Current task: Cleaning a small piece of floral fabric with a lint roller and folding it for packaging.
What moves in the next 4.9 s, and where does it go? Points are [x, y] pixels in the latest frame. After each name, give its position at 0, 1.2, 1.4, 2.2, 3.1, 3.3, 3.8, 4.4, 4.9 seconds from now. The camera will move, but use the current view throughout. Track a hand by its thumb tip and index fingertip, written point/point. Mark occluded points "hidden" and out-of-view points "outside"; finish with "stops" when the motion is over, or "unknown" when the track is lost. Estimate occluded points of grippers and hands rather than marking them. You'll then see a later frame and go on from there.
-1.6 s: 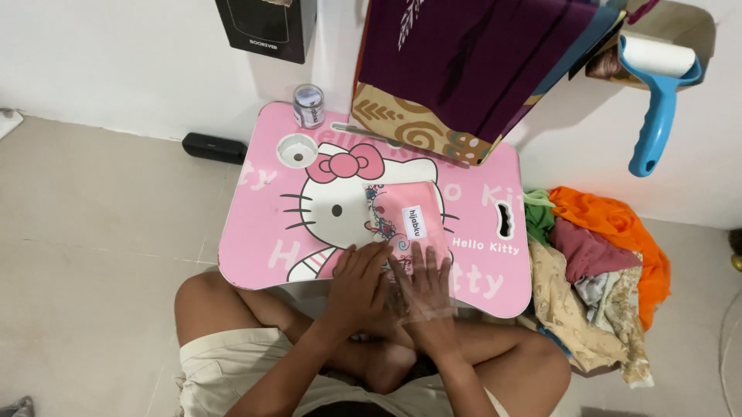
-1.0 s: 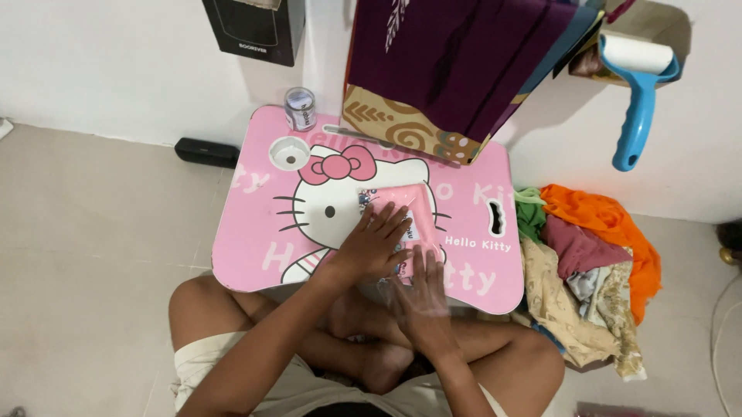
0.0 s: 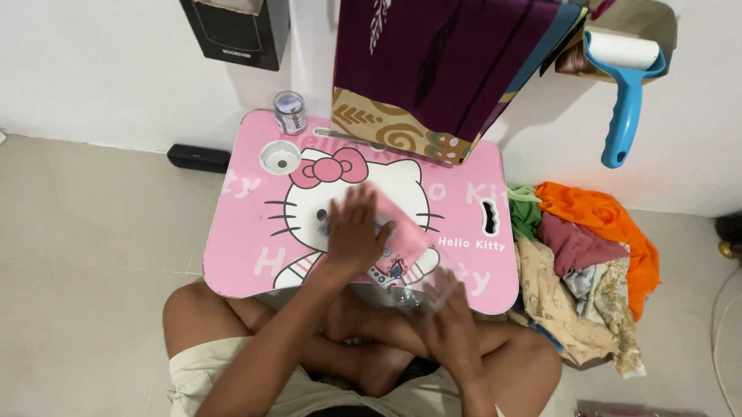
pink floral fabric in clear plastic bag: [378, 237] [365, 268] [367, 275] [388, 217] [373, 242] [374, 243] [374, 242] [376, 242] [380, 248]
left hand: [394, 223]/[373, 191] [398, 244]/[384, 206] [405, 237]/[396, 220] [368, 229]/[371, 214] [332, 286]/[335, 285] [328, 282]/[336, 279] [328, 276]/[322, 271] [338, 282]/[341, 273] [348, 286]/[349, 276]
right hand: [430, 314]/[427, 283] [421, 294]/[415, 300] [424, 295]/[421, 303] [433, 251]/[436, 249] [402, 304]/[394, 296] [407, 300]/[396, 293] [412, 294]/[417, 291] [414, 290]/[399, 288] [404, 295]/[400, 287]

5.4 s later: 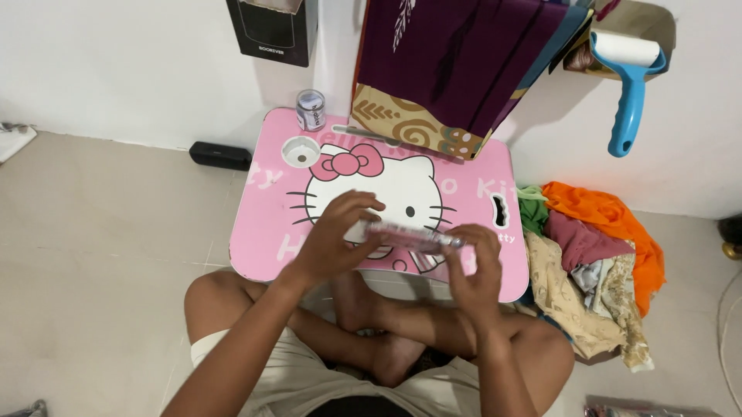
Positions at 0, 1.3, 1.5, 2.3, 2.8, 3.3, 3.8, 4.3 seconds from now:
pink floral fabric in clear plastic bag: [410, 237] [400, 213] [398, 208] [397, 210] [394, 213] stops
left hand: [387, 235]/[378, 223] [391, 186]/[381, 167] [402, 212]/[404, 189] [396, 206]/[396, 181] stops
right hand: [442, 245]/[448, 242] [431, 228]/[436, 222] [430, 218]/[435, 205] [401, 206]/[409, 181] stops

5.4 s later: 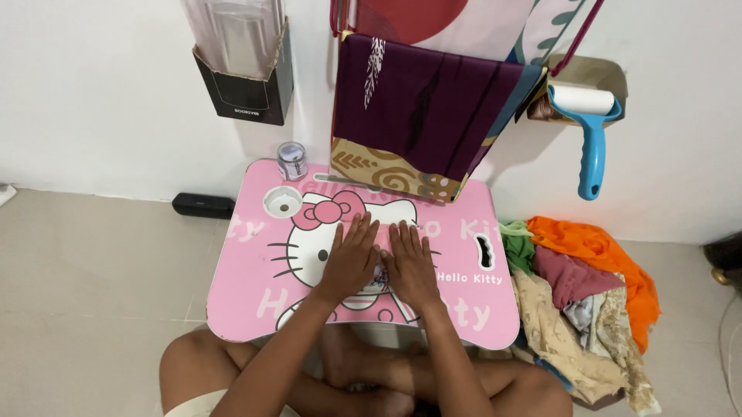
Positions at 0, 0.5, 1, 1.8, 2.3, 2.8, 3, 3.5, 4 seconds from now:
pink floral fabric in clear plastic bag: [379, 257] [380, 257] [378, 256] [383, 256] [384, 252] [385, 256] [385, 255] [381, 265] [410, 254]
left hand: [376, 249]/[378, 223] [375, 253]/[377, 224] [376, 253]/[376, 226] [382, 252]/[384, 224] [383, 251]/[384, 223] [382, 250]/[385, 225] [377, 252]/[381, 226] [377, 270]/[367, 238] [402, 254]/[373, 183]
right hand: [382, 252]/[391, 227] [378, 255]/[379, 229] [380, 253]/[384, 227] [386, 249]/[388, 226] [385, 246]/[390, 223] [397, 246]/[413, 221] [411, 255]/[428, 243] [408, 259]/[414, 245] [426, 249]/[422, 230]

